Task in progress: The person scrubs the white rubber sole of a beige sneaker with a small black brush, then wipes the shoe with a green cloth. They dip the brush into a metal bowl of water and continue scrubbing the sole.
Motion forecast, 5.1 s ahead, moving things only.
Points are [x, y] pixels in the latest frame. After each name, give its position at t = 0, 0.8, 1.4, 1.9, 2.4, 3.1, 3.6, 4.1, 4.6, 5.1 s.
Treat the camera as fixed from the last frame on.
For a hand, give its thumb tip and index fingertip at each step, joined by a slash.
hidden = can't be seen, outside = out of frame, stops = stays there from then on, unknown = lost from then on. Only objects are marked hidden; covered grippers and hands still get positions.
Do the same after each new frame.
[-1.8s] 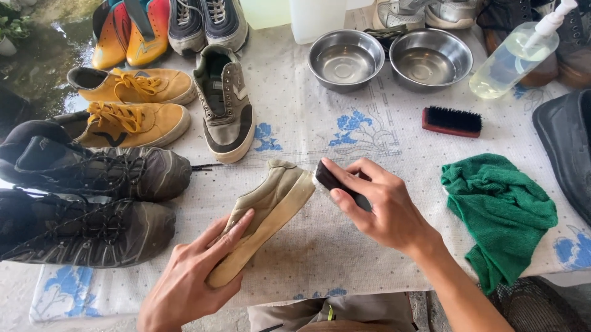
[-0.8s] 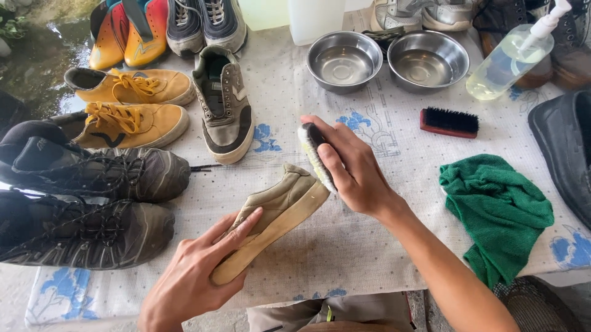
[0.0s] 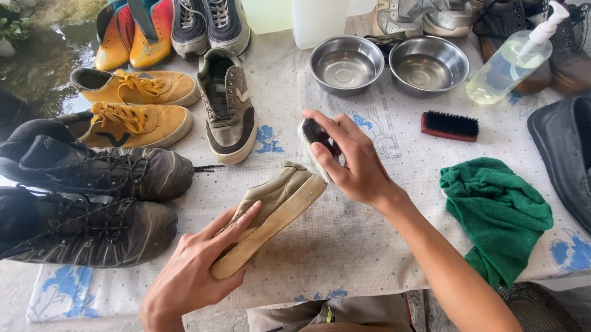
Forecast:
small black brush with white bristles: [319, 146] [322, 167] [311, 165] [305, 173] [311, 180] [312, 182] [313, 175] [320, 163] [316, 167] [316, 171]
left hand: [245, 265]/[258, 204] [240, 258]/[258, 188] [247, 253]/[267, 186] stops
right hand: [316, 148]/[306, 115] [330, 183]/[319, 153] [318, 178]/[301, 147] [316, 183]/[297, 156] [315, 203]/[300, 165] [308, 199]/[303, 165] [316, 187]/[307, 160] [320, 164]/[318, 146] [310, 180]/[314, 152] [303, 186]/[310, 154]

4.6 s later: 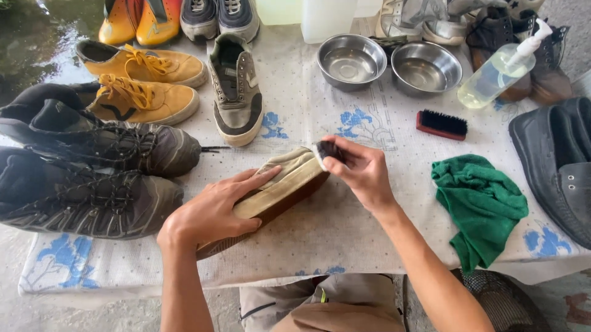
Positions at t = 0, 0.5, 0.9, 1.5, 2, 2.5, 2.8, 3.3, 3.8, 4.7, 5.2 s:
beige sneaker: [272, 192] [271, 194] [269, 195] [262, 198] [267, 197] [273, 198] [275, 198] [276, 197] [269, 196] [262, 194] [262, 195]
small black brush with white bristles: [326, 153] [327, 157] [322, 158] [297, 173] [310, 161] [318, 152] [316, 154] [327, 158] [321, 165] [305, 173] [304, 168]
left hand: [260, 226]/[277, 169] [257, 228]/[277, 170] [257, 228]/[277, 170] [255, 227]/[272, 171] [254, 230]/[275, 170] [251, 234]/[278, 174] [255, 236]/[281, 173] [255, 237]/[281, 174] [254, 228]/[274, 171] [255, 227]/[265, 162] [257, 229]/[266, 163]
right hand: [320, 164]/[324, 140] [314, 169]/[321, 140] [308, 172]/[315, 144] [285, 190]/[294, 160] [299, 177]/[304, 149] [320, 151]/[313, 133] [317, 157]/[311, 137] [330, 159]/[322, 141] [308, 178]/[314, 150] [287, 189]/[300, 156] [287, 187]/[297, 154]

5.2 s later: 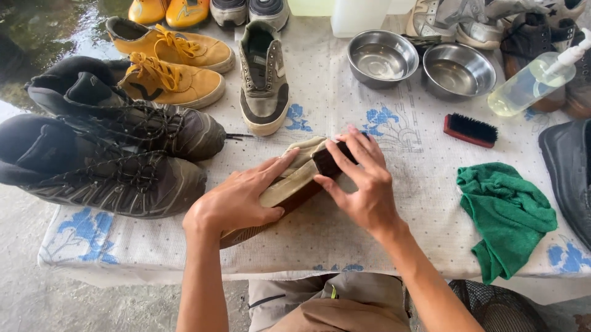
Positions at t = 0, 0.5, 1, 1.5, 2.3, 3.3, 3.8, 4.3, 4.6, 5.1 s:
beige sneaker: [289, 183] [288, 184] [288, 185] [294, 184] [297, 184] [296, 185] [301, 185] stops
small black brush with white bristles: [332, 159] [324, 169] [328, 171] [350, 154] [357, 144] [356, 144] [364, 136] [362, 138] [369, 143] [366, 144]
right hand: [314, 177]/[326, 145] [299, 193]/[307, 158] [305, 198]/[311, 165] [336, 169]/[340, 138] [355, 150]/[348, 128] [338, 154]/[344, 127] [353, 133]/[352, 117] [357, 135]/[349, 123] [364, 138]/[355, 124] [356, 145]/[350, 126]

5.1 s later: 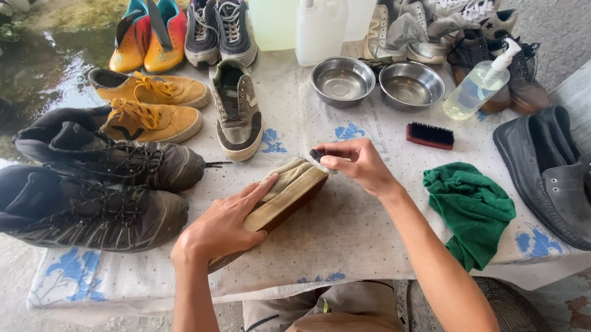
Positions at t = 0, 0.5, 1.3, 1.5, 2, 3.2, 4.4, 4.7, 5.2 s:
small black brush with white bristles: [322, 159] [318, 159] [318, 167] [336, 152] [345, 72] [335, 82] stops
green cloth: [468, 210] [468, 210] [468, 210] [468, 210] [468, 210] [442, 202] [314, 186] [342, 189] [326, 184]
left hand: [264, 241]/[274, 174] [260, 240]/[272, 175] [261, 236]/[271, 171] [262, 237]/[270, 171] [261, 232]/[266, 181] [262, 218]/[270, 183] [269, 254]/[260, 177] [271, 254]/[264, 179] [273, 235]/[267, 179]
right hand: [321, 161]/[315, 144] [318, 162]/[313, 146] [309, 176]/[311, 150] [325, 157]/[329, 136] [331, 82]/[337, 66] [454, 189]/[450, 177] [314, 180]/[309, 165] [344, 167]/[339, 158] [320, 168]/[331, 176]

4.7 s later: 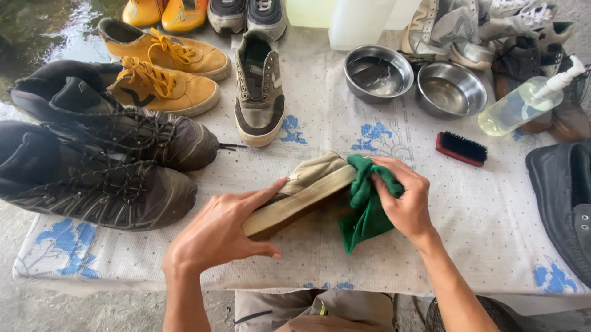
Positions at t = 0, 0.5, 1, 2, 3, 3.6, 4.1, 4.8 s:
green cloth: [369, 198] [352, 191] [364, 197] [390, 200] [303, 220] [368, 209] [319, 215] [387, 201]
left hand: [283, 257]/[285, 174] [288, 237]/[287, 174] [294, 252]/[295, 183] [289, 266]/[297, 183] [284, 269]/[294, 177] [282, 275]/[291, 192] [284, 272]/[292, 178] [284, 277]/[291, 185]
right hand: [372, 174]/[368, 162] [347, 171]/[355, 180] [355, 185]/[354, 164] [411, 188]/[412, 173] [291, 249]/[275, 230] [368, 197]/[368, 177] [286, 244]/[284, 216] [390, 196]/[403, 189]

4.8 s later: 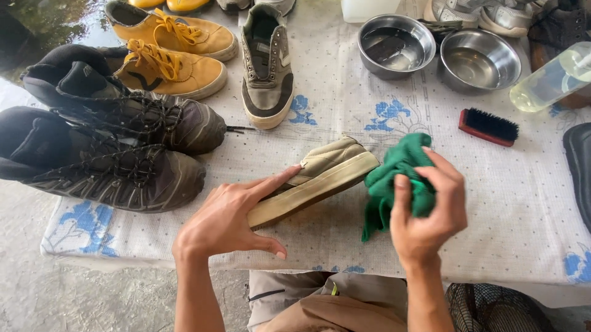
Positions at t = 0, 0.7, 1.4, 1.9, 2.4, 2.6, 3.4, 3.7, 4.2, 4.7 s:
beige sneaker: [305, 184] [303, 185] [295, 177] [305, 172] [375, 162] [369, 167] [363, 170] [371, 179] [327, 225] [286, 225]
green cloth: [399, 183] [329, 194] [315, 209] [392, 221] [437, 206] stops
left hand: [291, 259]/[298, 166] [296, 255]/[302, 161] [283, 201]/[302, 169] [257, 220]/[263, 190] [315, 208]/[329, 203] [318, 233]/[321, 206] [366, 175]/[382, 120] [367, 193]/[407, 113] [277, 248]/[341, 180] [226, 233]/[293, 161]
right hand: [403, 177]/[418, 169] [292, 227]/[293, 203] [289, 225]/[299, 196] [413, 204]/[414, 184] [395, 197]/[442, 130] [363, 210]/[432, 143] [349, 217]/[427, 155] [351, 222]/[439, 176] [319, 259]/[377, 233] [283, 267]/[362, 253]

